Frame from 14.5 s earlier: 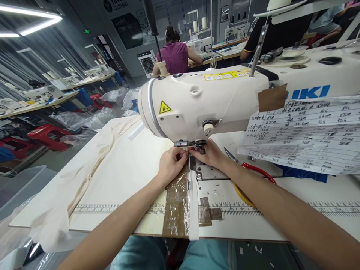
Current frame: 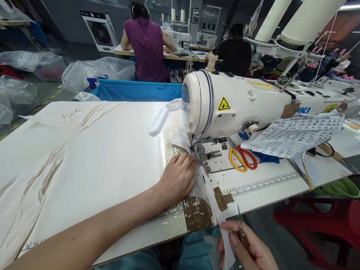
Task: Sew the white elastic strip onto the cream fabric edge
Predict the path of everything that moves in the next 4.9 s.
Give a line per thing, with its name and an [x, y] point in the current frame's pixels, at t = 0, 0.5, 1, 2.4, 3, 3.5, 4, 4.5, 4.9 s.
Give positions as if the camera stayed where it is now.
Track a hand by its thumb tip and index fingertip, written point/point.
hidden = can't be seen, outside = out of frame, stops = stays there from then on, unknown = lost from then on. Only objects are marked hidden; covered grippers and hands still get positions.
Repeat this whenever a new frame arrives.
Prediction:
wooden-handled awl: hidden hidden hidden [210, 191] [199, 197] [210, 190] [200, 193] [209, 204] [207, 175]
cream fabric piece: [213, 204] [212, 221] [194, 197] [195, 203] [196, 209] [205, 204] [199, 189] [200, 207] [201, 191]
left hand: [193, 174]/[196, 162] [189, 159]/[192, 157] [192, 154]/[192, 155] [193, 156]/[195, 157] [191, 156]/[194, 157] [192, 159]/[194, 158] [190, 155]/[192, 157] stops

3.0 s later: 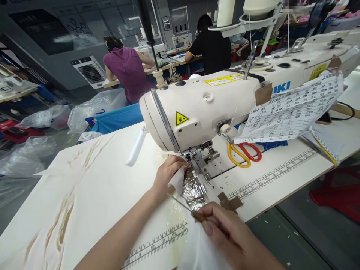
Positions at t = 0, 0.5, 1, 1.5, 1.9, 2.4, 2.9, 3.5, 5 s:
wooden-handled awl: [196, 215] [207, 203] [202, 206] [208, 222] [205, 185] [203, 183] [202, 182] [202, 182] hidden
cream fabric piece: [197, 229] [206, 219] [201, 201] [202, 225] [203, 204] [202, 201] [201, 200] [201, 198] [216, 213]
left hand: [186, 168]/[189, 167] [187, 171]/[189, 169] [184, 166]/[188, 168] [184, 166]/[188, 168] [185, 166]/[188, 167] [185, 165]/[188, 167] [186, 166]/[188, 166] [186, 166]/[186, 167] [184, 182]/[193, 170]
right hand: [206, 225]/[197, 227] [212, 207]/[207, 210] [210, 212]/[202, 208] [211, 226]/[204, 222] [209, 189]/[202, 178] stops

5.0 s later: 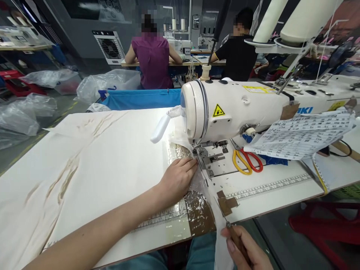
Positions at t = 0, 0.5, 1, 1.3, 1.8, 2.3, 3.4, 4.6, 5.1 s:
wooden-handled awl: hidden hidden [227, 215] [223, 205] [219, 194] [211, 184] [215, 184] [206, 173] [206, 172]
cream fabric piece: [213, 206] [214, 207] [212, 209] [209, 206] [206, 201] [201, 198] [201, 193] [196, 186] [194, 184]
white elastic strip: hidden hidden [214, 192] [212, 190] [208, 182] hidden hidden hidden hidden
left hand: [189, 173]/[198, 164] [188, 171]/[198, 163] [191, 165]/[199, 162] [189, 164]/[197, 159] [188, 163]/[197, 159] [189, 165]/[196, 162] [192, 157]/[195, 160] stops

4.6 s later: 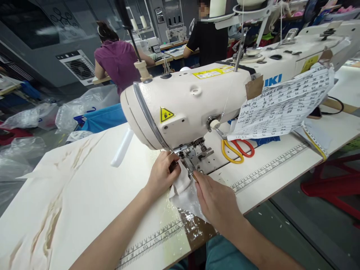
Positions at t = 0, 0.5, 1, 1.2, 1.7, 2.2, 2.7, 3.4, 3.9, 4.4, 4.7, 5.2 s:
wooden-handled awl: [193, 176] [194, 174] [214, 224] [217, 226] [212, 216] [206, 207] [200, 201] [197, 195] [215, 190] [223, 188] stops
cream fabric piece: [186, 194] [184, 192] [195, 215] [198, 218] [199, 213] [200, 207] [195, 201] [185, 196] [190, 189] [174, 167] [172, 164] [168, 159]
white elastic strip: hidden hidden [204, 202] [204, 202] [204, 202] [204, 202] [204, 202] [206, 212] [208, 218] [208, 215] stops
left hand: [176, 163]/[180, 161] [177, 162]/[180, 164] [182, 174]/[187, 171] [185, 177]/[190, 168] [185, 180]/[189, 165] [188, 188]/[190, 170] [186, 187]/[189, 170] [176, 176]/[181, 165] [188, 186]/[189, 170] [190, 190]/[189, 172] stops
right hand: [201, 184]/[194, 173] [199, 183]/[194, 171] [225, 234]/[214, 223] [228, 237]/[214, 226] [225, 227]/[211, 212] [217, 216]/[205, 204] [210, 209]/[198, 199] [202, 202]/[193, 194] [215, 197]/[209, 192] [219, 194]/[214, 190] stops

